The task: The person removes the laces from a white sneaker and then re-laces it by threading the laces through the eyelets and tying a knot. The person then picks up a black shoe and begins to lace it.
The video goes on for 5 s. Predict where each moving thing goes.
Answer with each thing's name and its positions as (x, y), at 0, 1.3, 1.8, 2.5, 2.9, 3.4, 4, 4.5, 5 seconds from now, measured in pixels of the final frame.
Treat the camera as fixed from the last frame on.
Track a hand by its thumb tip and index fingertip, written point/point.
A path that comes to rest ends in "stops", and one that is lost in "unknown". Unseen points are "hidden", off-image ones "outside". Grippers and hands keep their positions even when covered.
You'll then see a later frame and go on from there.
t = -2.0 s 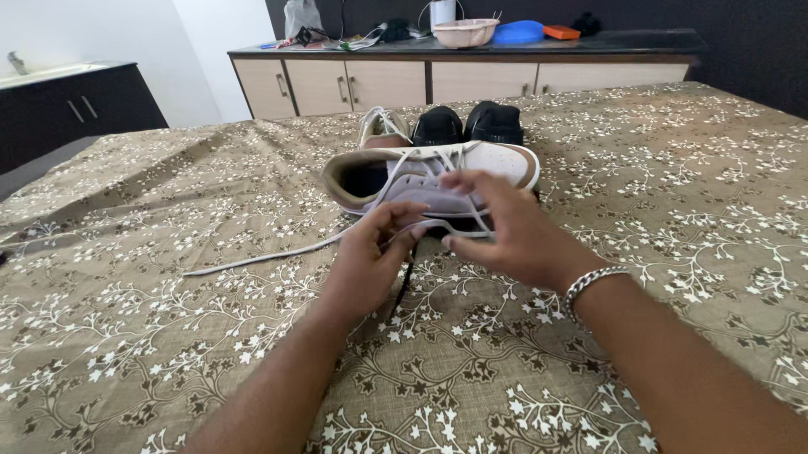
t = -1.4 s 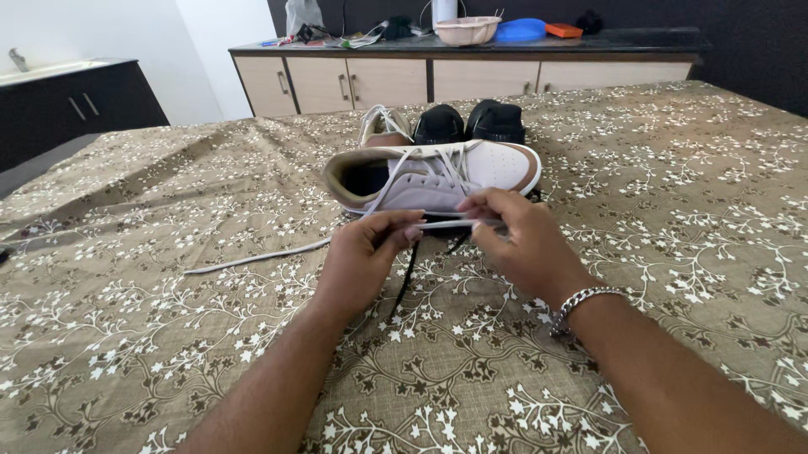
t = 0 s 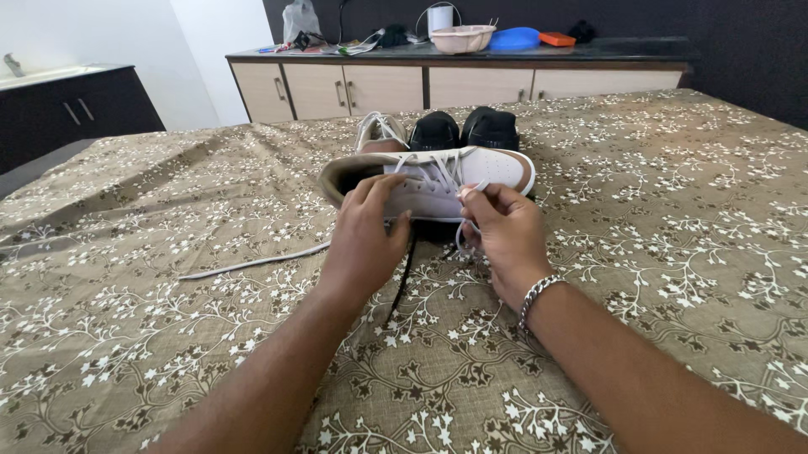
white shoelace: (462, 192) (416, 175) (413, 180) (409, 179) (408, 181) (405, 183) (408, 178) (426, 198) (436, 215)
left hand: (406, 214)/(402, 176) (395, 203)/(410, 189) (397, 199)/(401, 184) (428, 210)/(422, 213) (424, 197)/(430, 208) (426, 201)/(427, 209) (421, 203)/(429, 203) (421, 221)/(418, 230) (454, 307)/(448, 303)
right hand: (467, 192)/(464, 197) (423, 187)/(426, 180) (422, 184)/(422, 185) (417, 184)/(422, 184) (418, 179)/(424, 184) (422, 183)/(425, 179) (424, 187)/(431, 176) (438, 238)/(450, 216) (433, 224)/(443, 224)

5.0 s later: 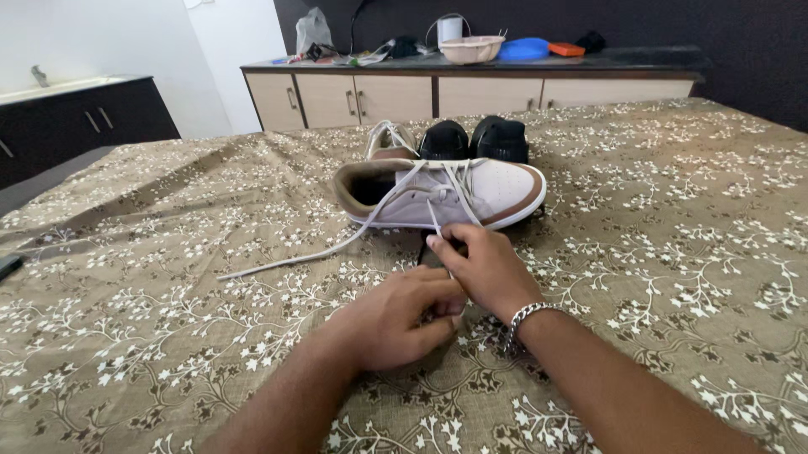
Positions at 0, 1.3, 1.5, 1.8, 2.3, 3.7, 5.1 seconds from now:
white sneaker with tan trim: (439, 194) (438, 195) (437, 196) (435, 196) (434, 193) (442, 208) (462, 204)
white shoelace: (437, 227) (389, 204) (379, 212) (374, 216) (410, 220) stops
left hand: (454, 318)/(448, 314) (299, 194)/(309, 211) (227, 201)/(233, 219) (207, 221)/(226, 229) (354, 191)/(322, 164) (429, 155)/(424, 107) (487, 162)/(490, 120)
right hand: (434, 236)/(445, 235) (458, 243)/(483, 193) (460, 239)/(482, 193) (465, 238)/(481, 195) (441, 229)/(445, 182) (453, 247)/(445, 214) (459, 250)/(452, 218)

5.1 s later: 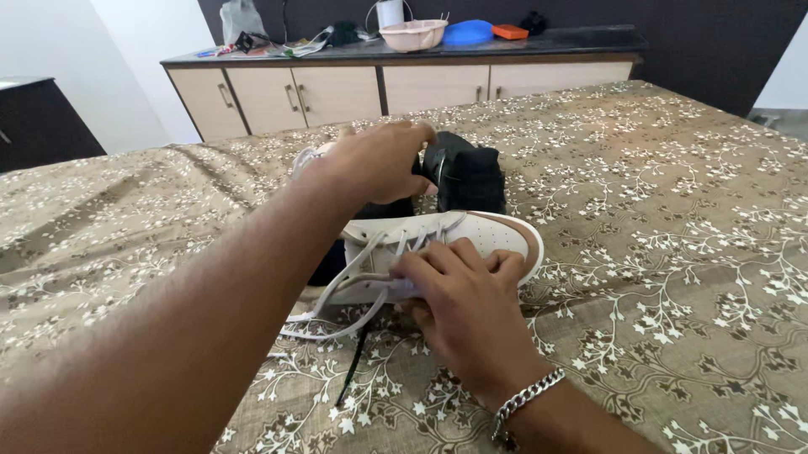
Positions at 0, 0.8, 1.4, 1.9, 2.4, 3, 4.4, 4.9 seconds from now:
white sneaker with tan trim: (407, 255) (391, 269) (395, 268) (394, 264) (395, 271) stops
white shoelace: (360, 277) (360, 277) (350, 303) (352, 296) (338, 253) (309, 252) (384, 304) (344, 260)
left hand: (434, 192)/(433, 142) (288, 274)/(251, 255) (350, 314)/(338, 284) (344, 305)/(331, 287) (287, 273)/(285, 269) (198, 257)/(198, 253) (339, 293)/(339, 276) (301, 276)/(296, 255)
right hand: (409, 307)/(396, 272) (394, 317)/(411, 257) (393, 309)/(385, 292) (382, 329)/(384, 316) (394, 341)/(377, 320) (361, 393)/(361, 363) (378, 304)/(431, 184) (370, 361)/(361, 285)

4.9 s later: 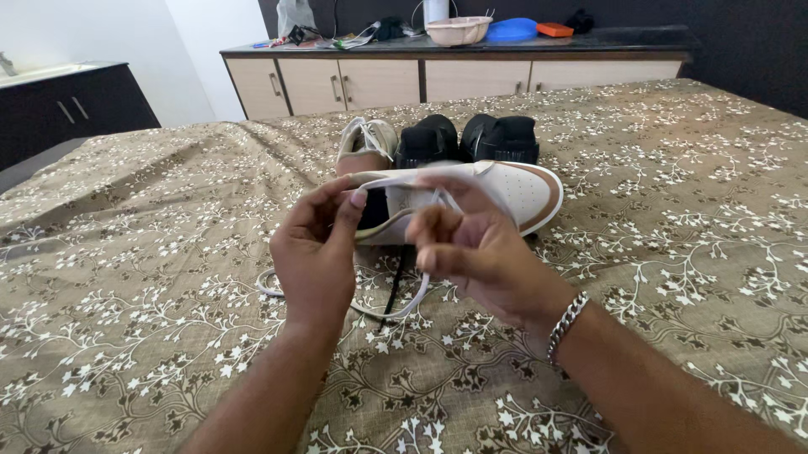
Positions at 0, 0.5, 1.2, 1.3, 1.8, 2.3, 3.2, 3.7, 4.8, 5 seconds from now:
white shoelace: (401, 183) (422, 211) (433, 206) (432, 208) (424, 218) (417, 220) (397, 216) (334, 228) (370, 262) (400, 273)
left hand: (361, 202)/(357, 185) (399, 226)/(380, 209) (395, 237)/(402, 236) (399, 238)/(405, 238) (397, 241)/(408, 237) (395, 247)/(381, 248) (336, 215)/(349, 224) outside/(8, 266) (315, 367)/(318, 383) (267, 272)/(289, 286)
right hand: (419, 263)/(412, 210) (426, 215)/(408, 212) (431, 216)/(426, 205) (430, 218)/(427, 207) (424, 226)/(432, 218) (416, 222)/(426, 223) (409, 242)/(434, 207) (391, 264)/(429, 212) (384, 276)/(390, 257) (384, 231)/(383, 232)

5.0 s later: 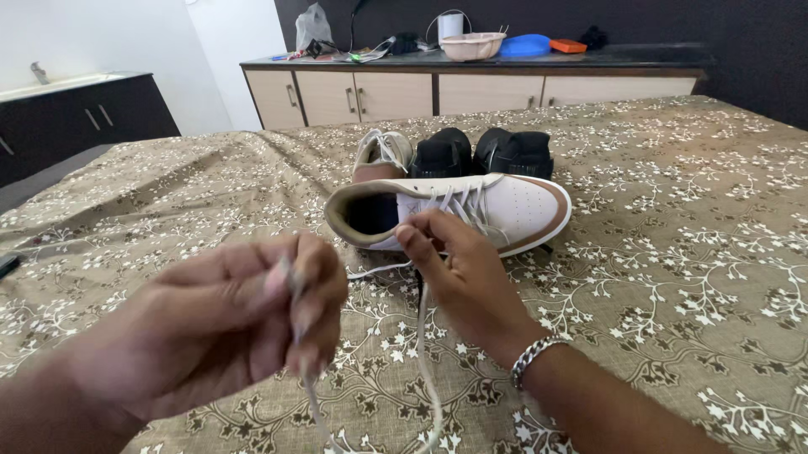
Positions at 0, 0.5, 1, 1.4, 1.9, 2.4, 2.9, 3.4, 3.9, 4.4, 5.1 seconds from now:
white shoelace: (417, 280) (437, 230) (427, 216) (415, 216) (407, 217) (410, 215) (409, 217) (406, 217) (406, 216) (405, 217) (406, 202)
left hand: (291, 275)/(311, 289) (425, 217)/(416, 200) (411, 196)/(415, 188) (408, 171)/(416, 172) (410, 172)/(415, 168) (408, 168)/(413, 169) (404, 171)/(410, 171) (409, 185)/(412, 176) (403, 184)/(416, 175) (409, 174)/(409, 174) (393, 128)/(399, 136)
right hand: (401, 238)/(399, 238) (450, 198)/(434, 204) (436, 196)/(430, 193) (418, 194)/(445, 198) (419, 189)/(448, 209) (421, 187)/(444, 218) (421, 187)/(443, 217) (423, 192)/(442, 219) (417, 189)/(438, 218) (420, 189)/(441, 218) (407, 212)/(432, 190)

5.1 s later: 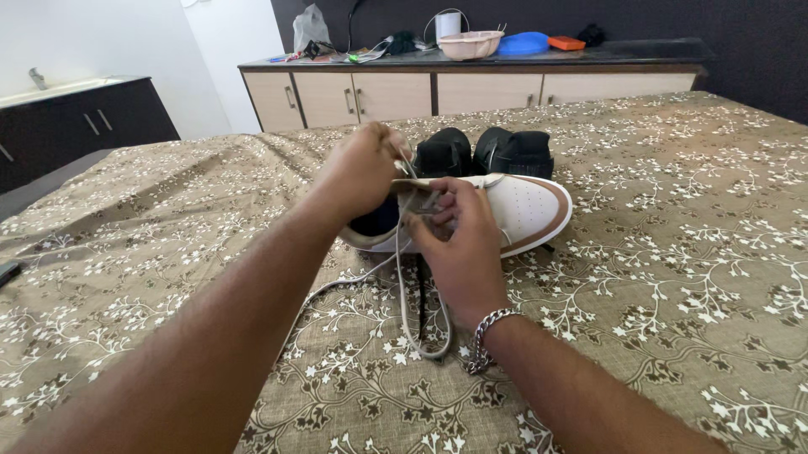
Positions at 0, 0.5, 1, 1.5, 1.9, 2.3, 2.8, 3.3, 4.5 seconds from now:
white sneaker with tan trim: (449, 216) (453, 216) (451, 219) (456, 221) (445, 182) (432, 169) (429, 173) (429, 173) (419, 181)
white shoelace: (405, 209) (400, 172) (400, 192) (432, 221) (432, 197) (430, 148) (427, 153) (425, 150) (410, 136)
left hand: (391, 137)/(397, 144) (68, 95)/(88, 84) (196, 203)/(192, 207) (392, 213)/(418, 175) (388, 185)/(388, 181) (415, 178)/(390, 174) (345, 156)/(364, 178) (349, 162)/(352, 216) (407, 81)/(434, 75)
right hand: (407, 219)/(431, 197) (402, 228)/(425, 220) (323, 351)/(302, 320) (350, 310)/(358, 295) (402, 245)/(456, 222) (450, 197)/(476, 184) (601, 102)/(578, 118) (534, 165)/(541, 208) (395, 153)/(398, 145)

